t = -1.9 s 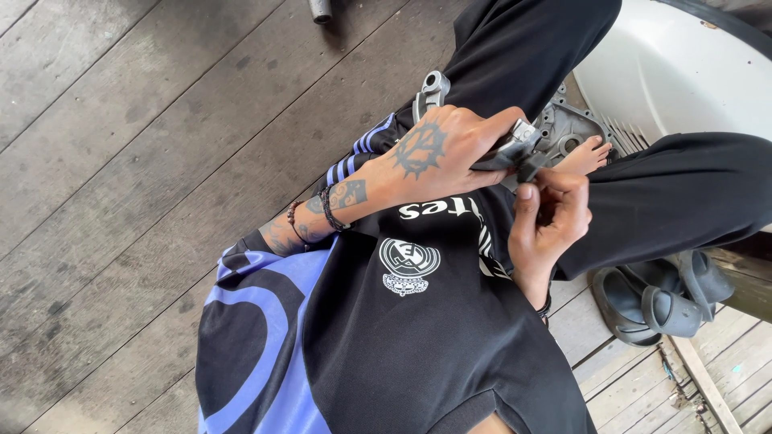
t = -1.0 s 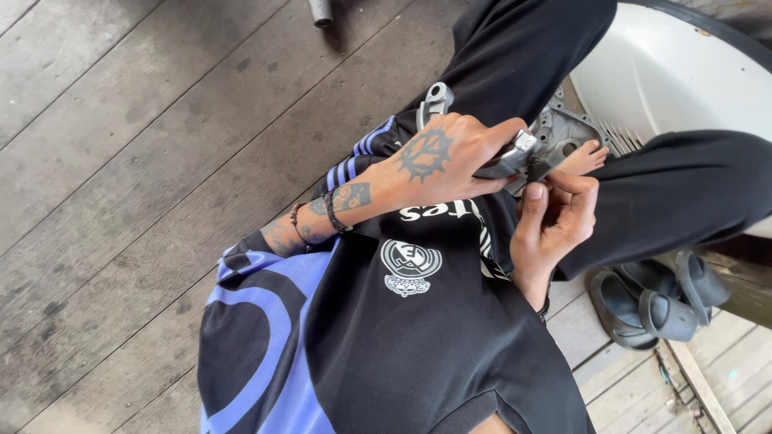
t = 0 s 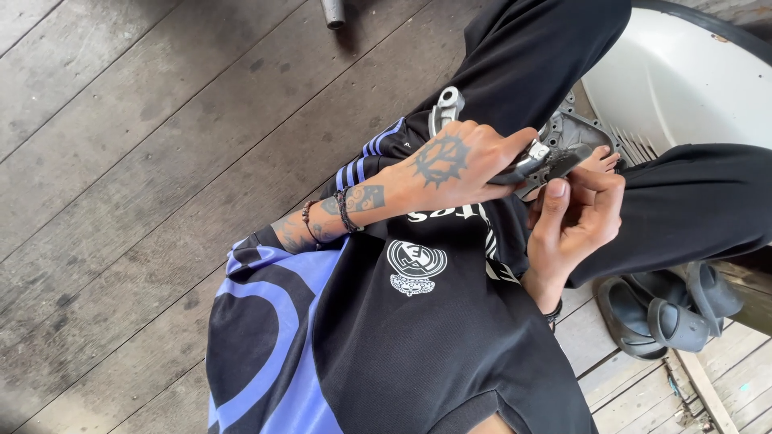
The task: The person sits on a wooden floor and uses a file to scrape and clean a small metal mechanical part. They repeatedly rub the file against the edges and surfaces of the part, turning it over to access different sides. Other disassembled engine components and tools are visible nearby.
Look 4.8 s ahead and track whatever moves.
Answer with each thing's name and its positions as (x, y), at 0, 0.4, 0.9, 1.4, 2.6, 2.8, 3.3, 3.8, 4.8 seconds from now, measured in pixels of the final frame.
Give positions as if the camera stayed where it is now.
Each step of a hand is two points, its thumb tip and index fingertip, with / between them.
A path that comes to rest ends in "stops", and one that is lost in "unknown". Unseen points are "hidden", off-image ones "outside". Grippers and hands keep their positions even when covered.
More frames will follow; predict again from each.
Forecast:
dark long-handled wire brush: (560, 171) (553, 171) (553, 173) (552, 177) (537, 177) (550, 177) (552, 180) (541, 182) (545, 181)
right hand: (560, 180)/(565, 174) (553, 181)/(558, 174) (554, 183)/(560, 176) (552, 185)/(559, 179) (536, 185)/(546, 182) (551, 181)/(563, 176) (551, 187)/(564, 181) (543, 189)/(554, 185) (545, 187)/(555, 184)

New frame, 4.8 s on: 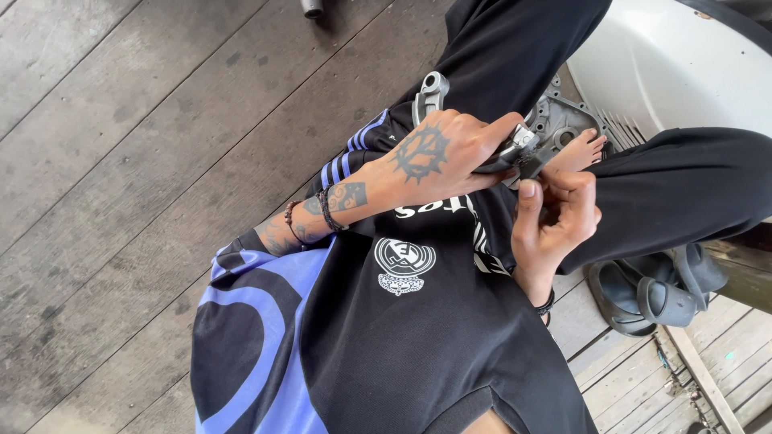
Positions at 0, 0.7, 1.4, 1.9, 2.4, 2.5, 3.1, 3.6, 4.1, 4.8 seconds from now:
curved metal brake shoe: (505, 151) (527, 148) (677, 163) outside outside outside outside outside outside outside
dark long-handled wire brush: (532, 170) (562, 156) (733, 200) outside outside outside outside outside outside outside
left hand: (502, 168)/(500, 143) (540, 165)/(545, 139) (665, 204)/(726, 130) outside outside outside outside outside outside outside
right hand: (532, 177)/(543, 173) (568, 164)/(573, 159) (746, 205)/(766, 213) outside outside outside outside outside outside outside

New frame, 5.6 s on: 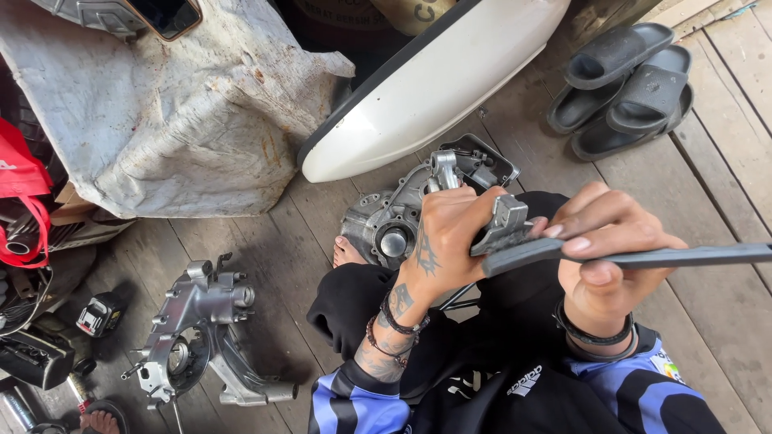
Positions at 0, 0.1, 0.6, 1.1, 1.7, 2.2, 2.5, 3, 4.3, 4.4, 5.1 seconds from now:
curved metal brake shoe: (497, 224) (504, 220) (505, 221) (505, 219) (511, 221) (492, 216) (485, 227) (482, 244) (489, 243) stops
dark long-handled wire brush: (627, 258) (627, 249) (638, 253) (642, 253) (631, 260) (671, 212) (656, 212) (637, 242) (651, 244) (655, 236) (649, 242)
left hand: (541, 226)/(506, 226) (540, 238)/(513, 205) (543, 229)/(514, 204) (545, 229)/(504, 217) (540, 239)/(508, 209) (509, 217)/(502, 196) (464, 208)/(512, 182) (474, 223)/(532, 212) (502, 242)/(540, 225) (505, 250)/(543, 232) (498, 235)/(537, 225)
right hand: (598, 262)/(581, 248) (629, 256)/(606, 239) (618, 249)/(596, 239) (619, 251)/(600, 238) (599, 257)/(579, 248) (687, 220)/(632, 207) (646, 220)/(612, 199) (623, 249)/(600, 236) (643, 255)/(615, 238) (650, 247)/(620, 233) (643, 251)/(620, 233)

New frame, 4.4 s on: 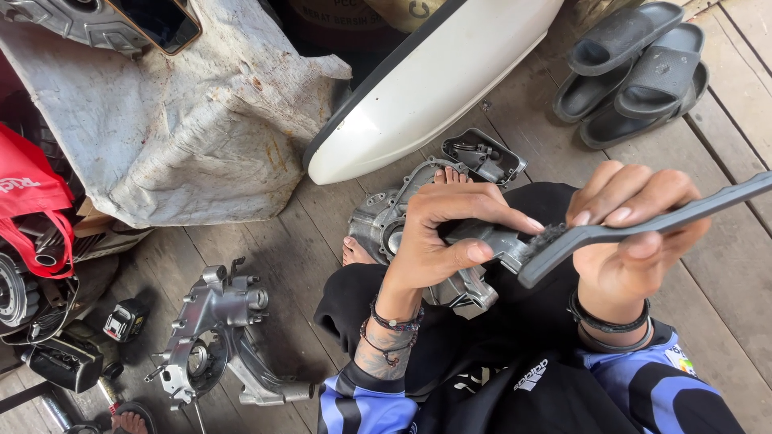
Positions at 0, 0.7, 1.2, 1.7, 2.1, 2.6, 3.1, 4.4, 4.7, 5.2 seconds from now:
curved metal brake shoe: (473, 239) (473, 241) (473, 246) (462, 257) (483, 270) (483, 273) (478, 270) (461, 237) (467, 235) (452, 243)
dark long-handled wire brush: (645, 227) (639, 233) (631, 243) (662, 214) (615, 249) (620, 245) (610, 246) (602, 242) (612, 236) (598, 246)
left hand: (486, 247)/(531, 228) (478, 233)/(524, 220) (466, 225)/(517, 213) (451, 207)/(511, 178) (460, 198)/(514, 186) (475, 195)/(527, 196) (456, 198)/(506, 195) (476, 183)/(504, 179) (484, 179)/(505, 181) (472, 174)/(516, 168)
right hand: (639, 239)/(611, 225) (631, 243)/(612, 225) (609, 245)/(599, 235) (676, 225)/(657, 210) (601, 254)/(595, 232) (601, 250)/(591, 233) (555, 247)/(552, 242) (530, 245)/(523, 235) (569, 228)/(559, 222) (512, 247)/(503, 239)

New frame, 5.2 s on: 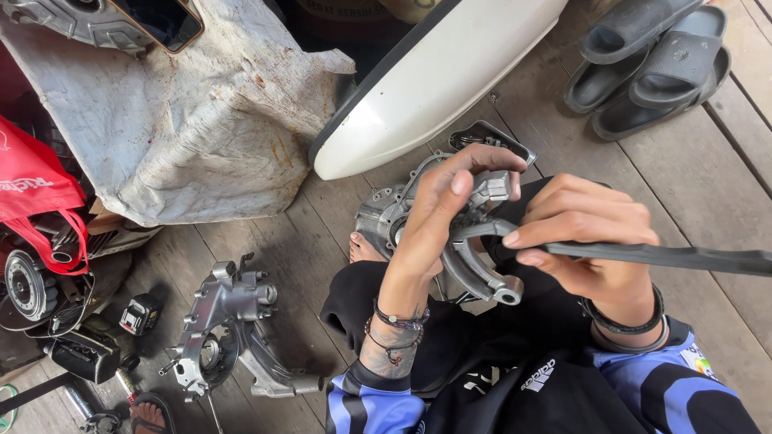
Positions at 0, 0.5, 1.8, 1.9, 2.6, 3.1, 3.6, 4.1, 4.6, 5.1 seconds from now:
curved metal brake shoe: (456, 247) (449, 222) (456, 206) (471, 196) (478, 152) (454, 141) (445, 184) (444, 200) (446, 194) (485, 213)
dark long-handled wire brush: (609, 251) (613, 226) (599, 229) (615, 224) (629, 224) (630, 218) (553, 171) (523, 243) (520, 218) (616, 154)
left hand: (475, 177)/(523, 168) (411, 190)/(419, 172) (359, 177)/(406, 166) (372, 183)/(452, 129) (378, 173)/(502, 116) (383, 245)/(460, 88) (474, 319)/(463, 130) (506, 342)/(471, 152) (505, 326)/(459, 126) (538, 331)/(494, 124)
right hand: (518, 250)/(509, 242) (532, 220)/(540, 223) (548, 211)/(522, 200) (569, 202)/(543, 195) (588, 208)/(591, 186) (645, 272)/(622, 255) (562, 196)/(556, 177) (536, 238)/(526, 230) (539, 219)/(525, 211) (608, 159)/(611, 148)

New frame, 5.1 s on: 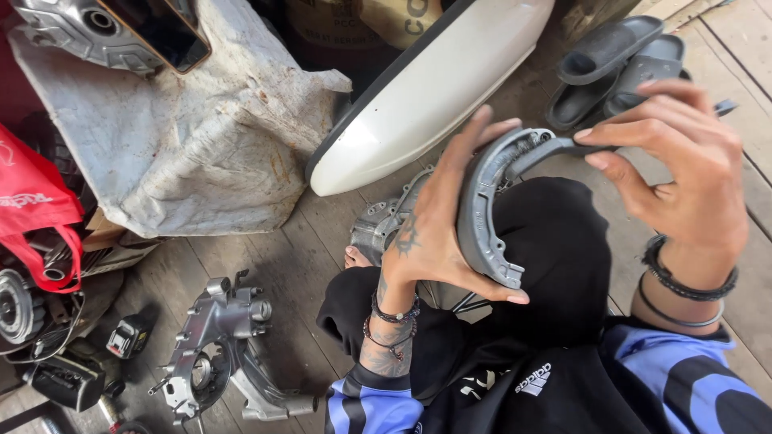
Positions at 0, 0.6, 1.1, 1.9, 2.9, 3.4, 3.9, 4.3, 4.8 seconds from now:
curved metal brake shoe: (478, 193) (517, 207) (518, 213) (514, 205) (503, 140) (419, 155) (404, 167) (432, 150) (444, 170)
dark long-handled wire brush: (591, 145) (622, 128) (601, 133) (663, 113) (659, 155) (486, 122) (476, 134) (504, 142) (494, 156)
left hand: (531, 302)/(483, 112) (572, 302)/(540, 145) (575, 302)/(539, 146) (505, 324)/(517, 161) (426, 195)/(511, 103) (375, 201)/(451, 110) (354, 211)/(427, 139) (387, 197)/(449, 120) (417, 208)/(469, 125)
right hand: (585, 149)/(587, 140) (600, 135)/(609, 132) (576, 155)/(581, 150) (690, 131)/(667, 128) (639, 174)/(641, 144) (426, 151)/(474, 111) (435, 153)/(479, 127) (465, 170)/(490, 145) (475, 174)/(489, 142)

